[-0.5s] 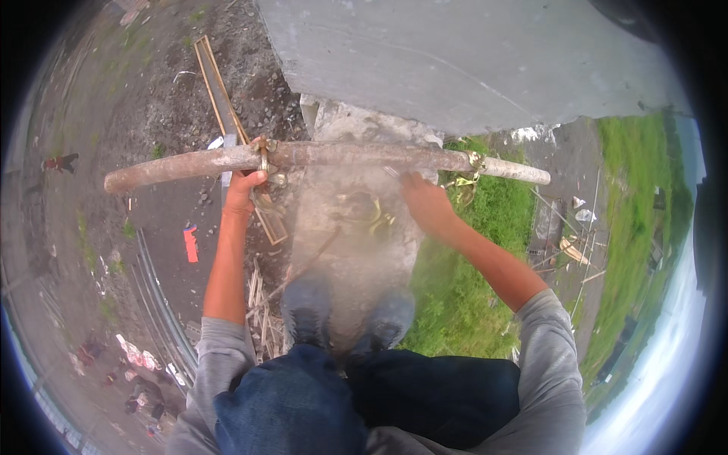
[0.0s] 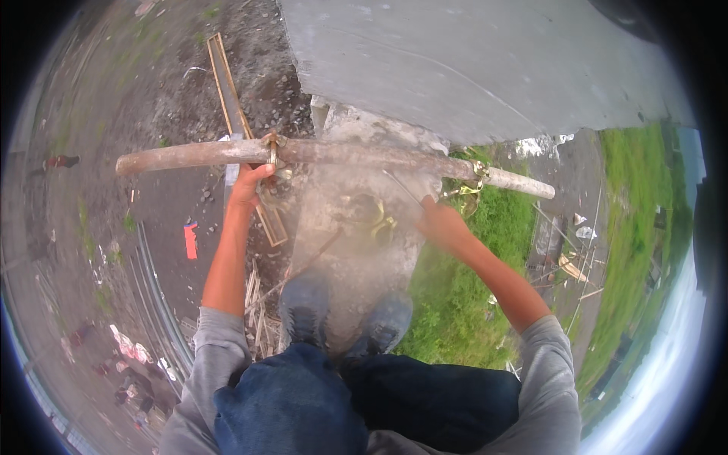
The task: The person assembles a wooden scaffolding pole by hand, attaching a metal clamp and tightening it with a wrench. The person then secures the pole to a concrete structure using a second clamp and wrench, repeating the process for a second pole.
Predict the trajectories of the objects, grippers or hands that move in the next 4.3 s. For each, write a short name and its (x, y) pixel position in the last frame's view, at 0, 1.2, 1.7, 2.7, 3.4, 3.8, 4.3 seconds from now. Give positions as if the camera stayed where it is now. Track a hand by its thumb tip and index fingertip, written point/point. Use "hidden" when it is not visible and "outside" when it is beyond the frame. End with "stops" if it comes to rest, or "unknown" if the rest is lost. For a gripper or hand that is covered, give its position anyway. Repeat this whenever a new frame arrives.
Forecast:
small metal wrench: (404, 188) (289, 136) (294, 142) (296, 137) (301, 131) (298, 135) (296, 136)
long rusty scaffolding pole: (358, 154) (335, 153) (337, 154) (343, 154) (363, 157) (360, 157) (371, 158)
right hand: (423, 221)/(431, 215) (307, 141)/(298, 132) (307, 145)/(296, 141) (302, 133)/(329, 146) (299, 144)/(319, 135) (313, 173)/(319, 135) (304, 172)/(323, 137)

